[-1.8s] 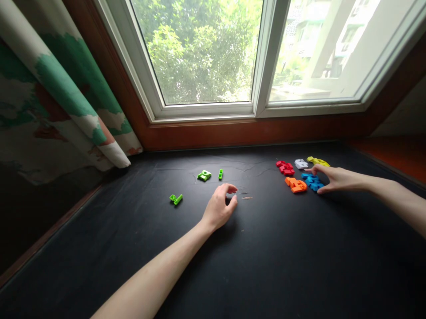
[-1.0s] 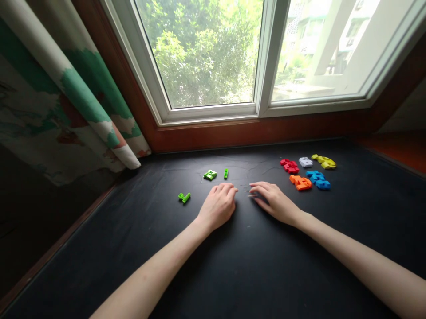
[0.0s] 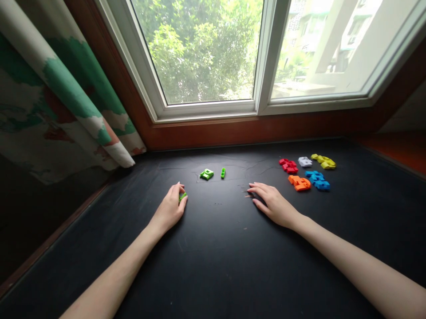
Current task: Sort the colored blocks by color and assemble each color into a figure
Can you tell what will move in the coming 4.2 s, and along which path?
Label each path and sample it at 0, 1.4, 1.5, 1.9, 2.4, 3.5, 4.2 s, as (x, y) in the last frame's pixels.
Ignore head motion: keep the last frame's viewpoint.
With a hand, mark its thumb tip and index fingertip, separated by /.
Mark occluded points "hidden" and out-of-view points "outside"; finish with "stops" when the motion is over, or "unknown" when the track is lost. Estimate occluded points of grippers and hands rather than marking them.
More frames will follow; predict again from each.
green T-shaped block: (182, 196) (226, 191) (226, 192) (228, 189) (228, 190) (228, 194) (228, 194)
left hand: (187, 196)/(185, 194) (224, 189)/(220, 183) (224, 189)/(221, 184) (225, 191)/(225, 189) (224, 193)/(223, 193) (215, 185)/(217, 178) (209, 185)/(208, 177)
right hand: (255, 200)/(248, 193) (233, 196)/(226, 187) (233, 197)/(226, 190) (233, 195)/(232, 187) (234, 193)/(231, 187) (232, 195)/(228, 190) (234, 192)/(231, 183)

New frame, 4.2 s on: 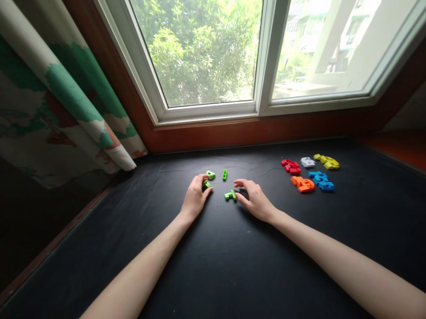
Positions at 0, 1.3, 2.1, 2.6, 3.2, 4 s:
green notched block: (207, 185) (231, 193) stops
left hand: (211, 187)/(210, 179) (229, 196)/(228, 191) (230, 198)/(227, 196) (230, 199)/(228, 193) (229, 196)/(228, 191) (229, 195)/(229, 189)
right hand: (236, 194)/(234, 185) (236, 194)/(235, 195) stops

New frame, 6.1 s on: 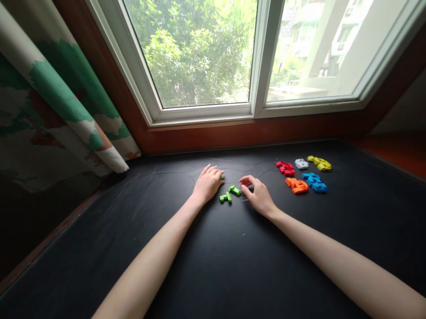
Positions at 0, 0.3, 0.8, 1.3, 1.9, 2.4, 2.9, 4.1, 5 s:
green rounded block with hole: (205, 177) (205, 177) (205, 177) (205, 177) (207, 177) (208, 180) (208, 183) (230, 191) (215, 189)
green straight bar block: (221, 177) (220, 181) (223, 193) (229, 191) (242, 181) (240, 184) stops
left hand: (222, 181)/(224, 173) (219, 178)/(224, 176) (219, 185)/(226, 189) (223, 190)/(229, 193) (212, 188)/(215, 179) (210, 187)/(210, 177) (209, 187)/(207, 179) (230, 199)/(229, 190) (211, 185)/(216, 186)
right hand: (242, 186)/(240, 184) (241, 186)/(239, 185) (229, 199)/(231, 195) (231, 194)/(231, 192) (247, 180)/(247, 183) (245, 184)/(245, 184) (246, 183)/(245, 182) (233, 192)/(240, 191) (230, 204)/(227, 195)

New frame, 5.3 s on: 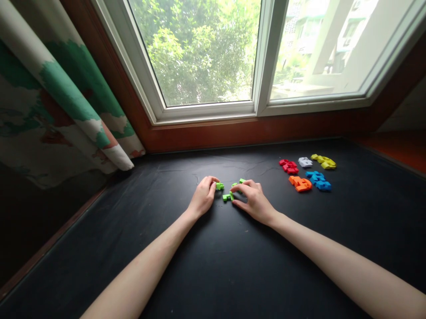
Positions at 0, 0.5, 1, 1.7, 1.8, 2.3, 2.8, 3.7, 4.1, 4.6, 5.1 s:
green notched block: (234, 186) (234, 186) (234, 186) (234, 186) (236, 188) (237, 189) (230, 196) stops
green rounded block with hole: (220, 186) (222, 189) (227, 190) (225, 191) (225, 191) (227, 191) stops
green straight bar block: (242, 181) (242, 181) (242, 181) (242, 181) (242, 181) (242, 181) (242, 181) (243, 183) (236, 188) (230, 203) (230, 205)
left hand: (215, 183)/(219, 184) (221, 189)/(222, 186) (225, 191)/(226, 189) (228, 201)/(228, 185) (227, 201)/(228, 185) (224, 189)/(226, 183) (228, 207)/(224, 202) (226, 203)/(220, 201) (225, 202)/(222, 201) (220, 206)/(225, 197) (225, 206)/(225, 198)
right hand: (234, 200)/(231, 193) (237, 199)/(234, 192) (236, 200)/(234, 193) (241, 189)/(242, 186) (241, 191)/(241, 188) (244, 189)/(242, 186) (237, 200)/(235, 198) (247, 185)/(245, 184) (242, 190)/(240, 186) (236, 205)/(237, 202) (234, 205)/(234, 199)

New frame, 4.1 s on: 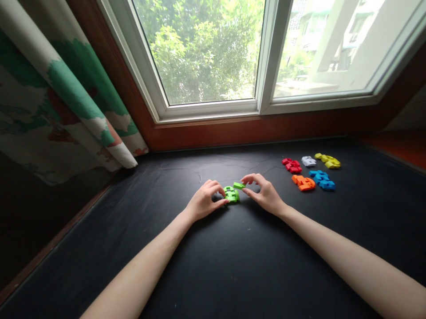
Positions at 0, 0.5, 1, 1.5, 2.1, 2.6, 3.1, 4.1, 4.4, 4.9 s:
green T-shaped block: (232, 198) (230, 197) (231, 199) (233, 198) (232, 198) (231, 199) (253, 205) (353, 210) (358, 195) (344, 181)
green notched block: (236, 194) (234, 194) (235, 195) (236, 195) (236, 195) (235, 195) (257, 202) (354, 205) (359, 191) (346, 179)
green rounded block with hole: (229, 190) (230, 190) (231, 190) (232, 190) (230, 189) (229, 190) (250, 196) (342, 201) (348, 188) (337, 175)
green straight bar block: (239, 186) (232, 201) (233, 203) (234, 203) (234, 203) (233, 204) (255, 210) (359, 215) (364, 199) (350, 185)
left hand: (228, 200)/(224, 199) (223, 204)/(227, 195) (227, 204)/(228, 196) (229, 205)/(227, 193) (217, 186)/(217, 185) (211, 184)/(212, 183) stops
right hand: (244, 188)/(243, 184) (238, 203)/(240, 200) (237, 203)/(236, 197) (237, 205)/(235, 192) (237, 205)/(233, 184) (237, 206)/(226, 183) (259, 212)/(245, 188) (357, 216)/(336, 195) (366, 199)/(344, 185) (352, 183)/(333, 172)

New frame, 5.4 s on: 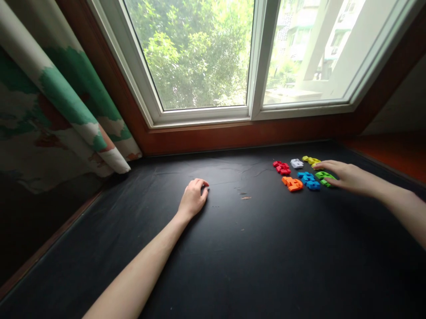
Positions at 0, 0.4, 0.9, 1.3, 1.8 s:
left hand: (206, 188)/(208, 188) (210, 194)/(214, 192) (216, 210)/(219, 201) stops
right hand: (317, 177)/(306, 170) (253, 203)/(242, 199) (246, 211)/(237, 203) stops

